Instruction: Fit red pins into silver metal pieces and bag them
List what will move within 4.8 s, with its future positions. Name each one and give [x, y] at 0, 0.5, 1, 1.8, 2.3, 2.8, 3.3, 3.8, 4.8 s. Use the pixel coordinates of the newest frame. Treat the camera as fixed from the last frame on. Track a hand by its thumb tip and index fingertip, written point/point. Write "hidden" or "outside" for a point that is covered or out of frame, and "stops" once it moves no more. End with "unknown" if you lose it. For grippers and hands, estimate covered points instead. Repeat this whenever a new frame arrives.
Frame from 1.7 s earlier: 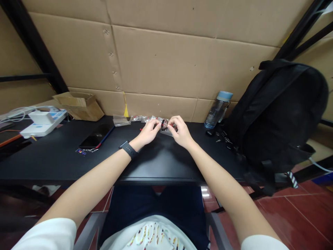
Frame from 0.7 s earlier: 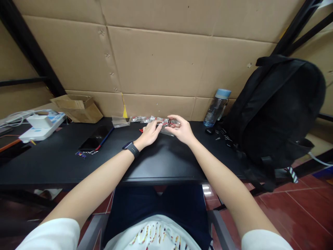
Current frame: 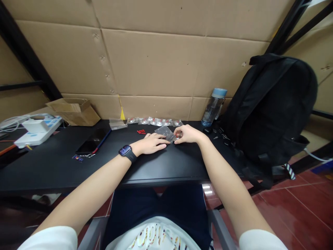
silver disc with red pin: [179, 135] [172, 136] [169, 135] [165, 134] [165, 134] [165, 134] [164, 135] [164, 128] [175, 121]
small clear plastic bag: [165, 133] [164, 133] [165, 135] [165, 134] [164, 133] [164, 135] [164, 135] [163, 128] [175, 121]
left hand: [166, 146]/[170, 144] [167, 148]/[172, 145] [165, 147]/[169, 146] [160, 136]/[161, 135] [159, 134]/[158, 132] [159, 137]/[160, 137] [159, 137]/[158, 139] [160, 131]/[159, 135] [160, 142]/[161, 141]
right hand: [175, 144]/[175, 137] [173, 141]/[172, 135] [165, 135]/[169, 130] [171, 137]/[170, 135] [170, 133]/[170, 133] [169, 139]/[164, 134] [167, 132]/[166, 134] [165, 131]/[166, 129] [179, 121]/[179, 120]

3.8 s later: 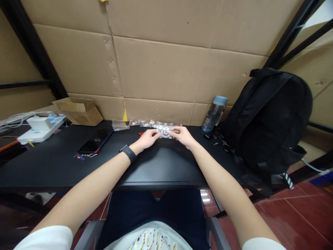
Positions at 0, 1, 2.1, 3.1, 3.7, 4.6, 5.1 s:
silver disc with red pin: [165, 131] [176, 125] hidden hidden hidden hidden hidden
small clear plastic bag: [165, 132] [176, 125] stops
silver metal disc: hidden [183, 140] [184, 137] [164, 131] [162, 132] [162, 140] [164, 144]
small red pin: hidden hidden [153, 133] [160, 131] [159, 131] [163, 138] [165, 141]
left hand: [162, 134]/[161, 139] [161, 145]/[162, 144] [151, 133]/[152, 134] [159, 130]/[159, 132] [158, 131]/[159, 132] [163, 141]/[164, 137] [155, 136]/[156, 133]
right hand: [167, 134]/[168, 133] [180, 126]/[180, 124] [184, 142]/[182, 137] [160, 136]/[161, 126] [159, 137]/[161, 127] [164, 137]/[164, 138] [166, 139]/[167, 141]

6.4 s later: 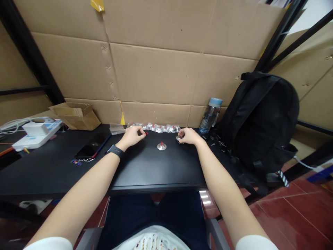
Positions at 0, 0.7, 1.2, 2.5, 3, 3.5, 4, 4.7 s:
silver metal disc: [162, 147] [162, 147] [162, 147] [162, 147] [160, 147] [162, 147] [168, 129] [159, 136]
small red pin: [162, 143] [162, 143] [162, 143] hidden [160, 144] [162, 144] [170, 128] hidden
silver metal disc: [180, 138] [160, 133] [159, 133] [160, 143] [154, 145] [152, 146] [153, 130] [157, 136]
small red pin: [146, 134] [158, 133] [157, 134] [161, 140] [153, 142] [152, 136] [150, 130] hidden
left hand: [145, 135]/[144, 135] [159, 134]/[159, 134] [157, 134]/[157, 134] [161, 142]/[161, 141] [153, 142]/[153, 144] [153, 142]/[151, 147] [152, 132]/[151, 134] [157, 133]/[156, 134]
right hand: [180, 142]/[179, 137] [160, 138]/[161, 130] [159, 139]/[161, 132] [161, 139]/[161, 140] [161, 147]/[159, 145] [164, 145]/[162, 146] [169, 127]/[168, 130] [159, 133]/[157, 128]

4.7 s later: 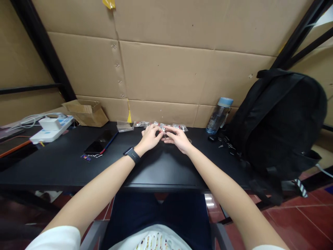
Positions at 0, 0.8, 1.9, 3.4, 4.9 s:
silver metal disc: [165, 135] [178, 128] [176, 143] [171, 140] [168, 143]
silver metal disc: [163, 135] [175, 128] [175, 145] [170, 139] [167, 143]
small clear plastic bag: [125, 126] [139, 120] [170, 139] [170, 140] [167, 143]
left hand: [163, 132]/[162, 133] [138, 119]/[136, 119] [171, 156]/[177, 152] [164, 142]/[163, 143] [162, 141]/[164, 142]
right hand: [165, 133]/[164, 127] [174, 128]/[175, 121] [178, 149]/[176, 144] [175, 140]/[175, 142] [168, 147]/[166, 143]

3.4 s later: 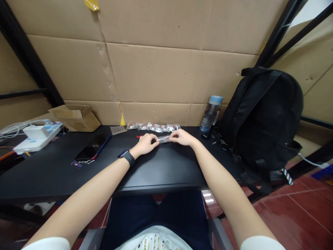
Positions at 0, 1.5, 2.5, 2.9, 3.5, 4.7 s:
silver metal disc: [165, 140] [162, 144] [159, 130] hidden hidden hidden
silver metal disc: [164, 140] [161, 144] [158, 130] hidden hidden hidden
small clear plastic bag: [164, 140] [162, 144] [158, 130] [141, 125] hidden hidden
small clear plastic bag: [118, 130] [118, 130] [118, 130] [119, 129] [139, 124] [159, 139]
silver metal disc: [180, 140] [180, 140] [180, 140] [180, 140] [180, 140] [171, 130]
small red pin: hidden hidden hidden [141, 137] hidden [154, 136]
left hand: [159, 143]/[158, 143] [157, 142]/[159, 143] [146, 133]/[145, 136] [122, 134]/[122, 134] [145, 130]/[146, 132] [156, 137]/[153, 135]
right hand: [169, 140]/[169, 142] [162, 147]/[161, 143] [161, 132]/[164, 134] [142, 124]/[145, 122] [167, 127]/[168, 127] [169, 135]/[170, 128]

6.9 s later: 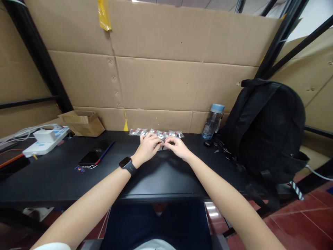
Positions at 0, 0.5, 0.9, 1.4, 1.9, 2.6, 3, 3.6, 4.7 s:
silver metal disc: [163, 144] [165, 150] [164, 156] stops
small red pin: [163, 143] [166, 148] [166, 152] [164, 155] stops
silver metal disc: hidden hidden hidden [181, 149] [182, 148] [182, 148] [183, 149] [162, 142] [162, 144]
small red pin: hidden [142, 145] [142, 145] [143, 145] [144, 146] [150, 142] [156, 142] [160, 142] [161, 144]
left hand: [161, 143]/[162, 145] [166, 152]/[166, 151] [166, 155]/[166, 155] [150, 143]/[153, 142] [143, 144]/[142, 147] [151, 142]/[151, 142] [155, 142]/[155, 144] [161, 142]/[161, 144] [162, 141]/[162, 143]
right hand: [164, 144]/[165, 147] [165, 146]/[166, 147] [166, 145]/[167, 147] [179, 150]/[177, 145] [181, 151]/[179, 146] [182, 153]/[179, 145] [184, 154]/[180, 148] [163, 148]/[162, 137] [163, 145]/[164, 145]

